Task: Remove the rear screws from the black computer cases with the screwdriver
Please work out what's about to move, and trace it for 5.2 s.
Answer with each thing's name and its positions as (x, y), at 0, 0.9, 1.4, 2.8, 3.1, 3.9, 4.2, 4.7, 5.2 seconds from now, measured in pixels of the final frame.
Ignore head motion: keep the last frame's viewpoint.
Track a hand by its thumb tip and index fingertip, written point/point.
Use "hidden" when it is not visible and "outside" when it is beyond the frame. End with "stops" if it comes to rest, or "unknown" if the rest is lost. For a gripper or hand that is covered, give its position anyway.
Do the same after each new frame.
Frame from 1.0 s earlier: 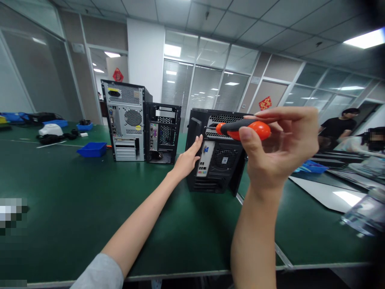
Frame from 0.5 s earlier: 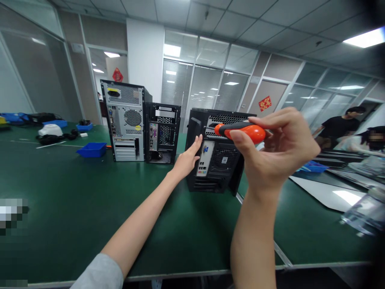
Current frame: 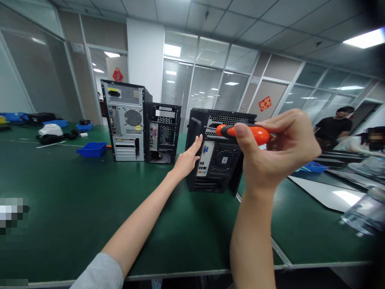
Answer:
orange and black screwdriver: (233, 132) (228, 137) (229, 136) (235, 128) stops
right hand: (234, 123)/(259, 139) (240, 128)/(254, 135) (243, 128)/(237, 141) (261, 134)/(250, 120) (255, 134)/(248, 119) (250, 134)/(257, 122) (245, 134)/(252, 125) (243, 130)/(256, 131) (239, 127)/(261, 134)

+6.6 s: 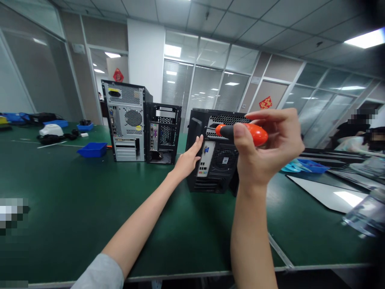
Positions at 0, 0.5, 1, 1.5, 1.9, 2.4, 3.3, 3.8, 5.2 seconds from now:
orange and black screwdriver: (232, 132) (233, 134) (232, 128) (228, 129) (226, 129) (224, 129) (230, 129) (230, 130) (238, 127)
right hand: (235, 124)/(244, 120) (253, 129)/(244, 138) (259, 132)/(240, 117) (246, 134)/(234, 120) (238, 136)/(235, 120) (232, 138)/(231, 121) (236, 135)/(249, 127) (232, 129)/(257, 136) (234, 128)/(237, 113)

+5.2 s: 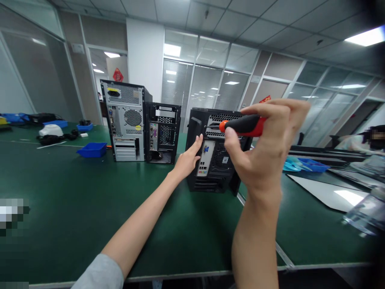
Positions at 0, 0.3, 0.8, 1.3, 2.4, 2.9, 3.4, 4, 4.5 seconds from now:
orange and black screwdriver: (238, 126) (241, 127) (241, 128) (240, 130) (239, 133) (241, 133) (231, 135) (232, 131) (229, 136)
right hand: (233, 127)/(236, 112) (242, 129)/(242, 116) (242, 131)/(242, 120) (237, 129)/(245, 118) (229, 126)/(247, 126) (237, 121)/(258, 131) (225, 133)/(237, 127) (237, 137)/(231, 131) (239, 140)/(224, 136)

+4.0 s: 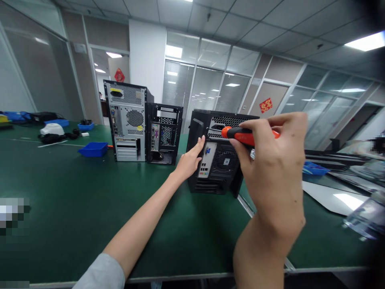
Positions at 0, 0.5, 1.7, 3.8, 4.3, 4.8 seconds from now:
orange and black screwdriver: (238, 134) (235, 138) (228, 140) hidden (232, 165) (218, 176)
left hand: (199, 159)/(205, 135) (199, 159)/(205, 135) (200, 160)/(205, 135) (192, 167)/(191, 167) (167, 206)/(166, 199) (154, 220)/(158, 214)
right hand: (242, 140)/(237, 133) (244, 142)/(229, 138) (232, 143)/(226, 141) unknown

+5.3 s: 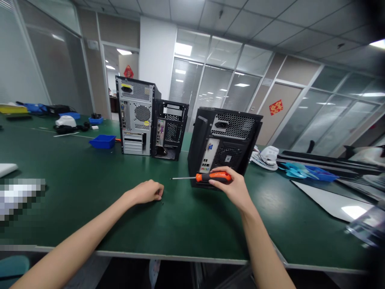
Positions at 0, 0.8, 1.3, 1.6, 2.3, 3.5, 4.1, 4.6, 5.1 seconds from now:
orange and black screwdriver: (205, 178) (227, 177) (227, 184) (233, 190) (233, 210) (212, 209) (208, 210) (207, 209) (206, 208)
small silver screw: hidden (180, 156) (182, 159) (186, 163) (205, 172) (196, 180) stops
left hand: (159, 197)/(160, 199) (182, 156)/(178, 159) (184, 157)/(179, 160) (188, 162)/(183, 163) (205, 171)/(201, 170) (190, 180)/(194, 168) (192, 181)/(197, 170) stops
right hand: (210, 180)/(213, 172) (231, 186)/(241, 178) (232, 193)/(242, 186) (240, 195)/(249, 191) (234, 220)/(237, 218) (216, 217)/(219, 222) (212, 219)/(213, 224) (210, 218)/(212, 223) (210, 215)/(209, 211)

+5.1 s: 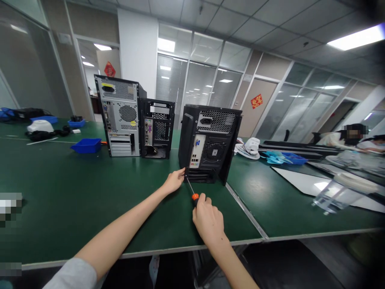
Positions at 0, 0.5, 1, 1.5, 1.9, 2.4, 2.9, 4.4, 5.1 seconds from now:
orange and black screwdriver: (196, 200) (190, 202) (190, 205) (193, 205) (193, 204) (189, 203) (191, 202) stops
right hand: (201, 206)/(199, 202) (191, 207)/(191, 204) (187, 203)/(192, 206) (190, 199)/(191, 206) (192, 197)/(188, 203) (188, 200)/(184, 199) (187, 198)/(190, 201) (194, 200)/(191, 195) (194, 201)/(190, 195)

